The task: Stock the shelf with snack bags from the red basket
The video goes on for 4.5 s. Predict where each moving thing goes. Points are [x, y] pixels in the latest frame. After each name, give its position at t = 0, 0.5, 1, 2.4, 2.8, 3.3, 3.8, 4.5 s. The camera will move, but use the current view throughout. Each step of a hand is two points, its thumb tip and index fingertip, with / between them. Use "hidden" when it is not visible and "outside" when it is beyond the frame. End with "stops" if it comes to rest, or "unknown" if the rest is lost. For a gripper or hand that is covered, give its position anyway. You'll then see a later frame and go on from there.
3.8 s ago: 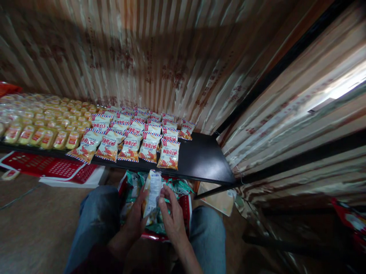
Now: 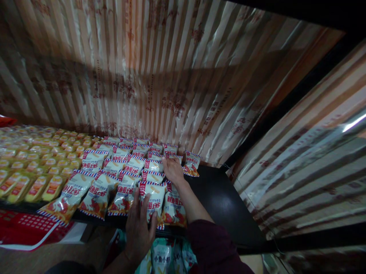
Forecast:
left hand: [150, 211]/[149, 195] [150, 210]/[148, 194] [150, 208]/[149, 193] [153, 204]/[150, 189] [158, 204]/[155, 189] [157, 202]/[157, 188] [158, 204]/[159, 191] [157, 209]/[159, 195]
right hand: [164, 158]/[162, 164] [159, 156]/[160, 165] [159, 155]/[160, 167] [194, 176]/[193, 169] [184, 196]/[193, 185] [177, 196]/[185, 183] [174, 201]/[185, 185] [175, 205]/[184, 189]

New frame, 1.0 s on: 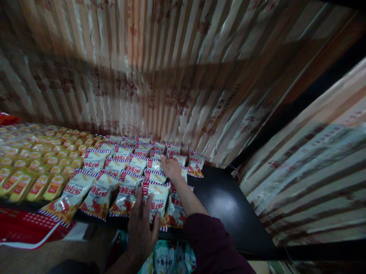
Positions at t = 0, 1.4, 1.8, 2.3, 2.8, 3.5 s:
left hand: [153, 211]/[152, 195] [156, 207]/[152, 191] [161, 207]/[158, 192] [160, 204]/[160, 190] [161, 207]/[163, 194] [160, 211]/[162, 198]
right hand: [162, 155]/[163, 167] [199, 179]/[198, 170] [188, 199]/[197, 187] [180, 198]/[189, 184] [177, 203]/[190, 187] [179, 208]/[188, 191]

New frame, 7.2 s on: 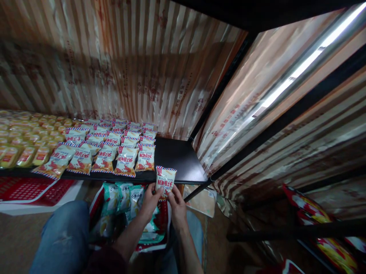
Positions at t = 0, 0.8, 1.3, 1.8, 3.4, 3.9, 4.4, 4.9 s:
white and orange snack bag with striped edges: [165, 181] [161, 182] [161, 180] [162, 181] [144, 191] [150, 190] [157, 184] [151, 169]
left hand: [164, 187]/[160, 185] [159, 186]/[157, 185] [156, 184]/[155, 184] [162, 191]/[156, 183] [145, 195]/[150, 201] unknown
right hand: [170, 194]/[171, 184] [168, 193]/[168, 187] [170, 193]/[171, 193] [171, 193]/[171, 194] [163, 203]/[156, 195] [165, 200]/[158, 191] [159, 196]/[161, 184] [153, 178]/[157, 167]

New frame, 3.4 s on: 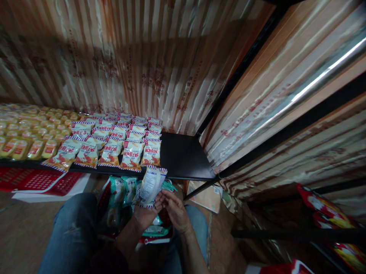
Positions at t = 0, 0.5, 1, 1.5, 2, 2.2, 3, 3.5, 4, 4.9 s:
white and orange snack bag with striped edges: [151, 187] [157, 187] [165, 181] [159, 167] [154, 160] [155, 158] [154, 156] stops
right hand: [170, 201]/[162, 192] [172, 197]/[164, 187] [165, 193]/[167, 181] [160, 174]/[163, 163] [156, 166]/[160, 157] [156, 165]/[160, 157] [152, 161]/[165, 151] [153, 153]/[167, 147] [152, 152]/[162, 147] [147, 156]/[163, 149]

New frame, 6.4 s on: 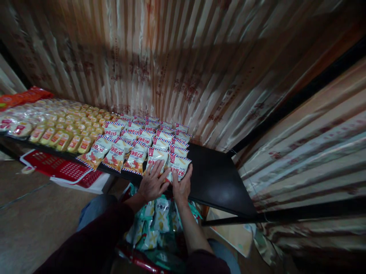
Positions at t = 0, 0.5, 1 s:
left hand: [168, 183]/[171, 168] [167, 185]/[170, 171] [143, 218]/[150, 210]
right hand: [176, 171]/[191, 165] [175, 179]/[191, 169] [177, 221]/[181, 208]

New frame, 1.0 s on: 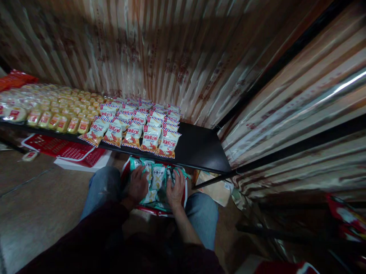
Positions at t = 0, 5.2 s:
left hand: [144, 181]/[148, 175] [161, 184]/[157, 179]
right hand: [171, 179]/[173, 171] [185, 200]/[184, 190]

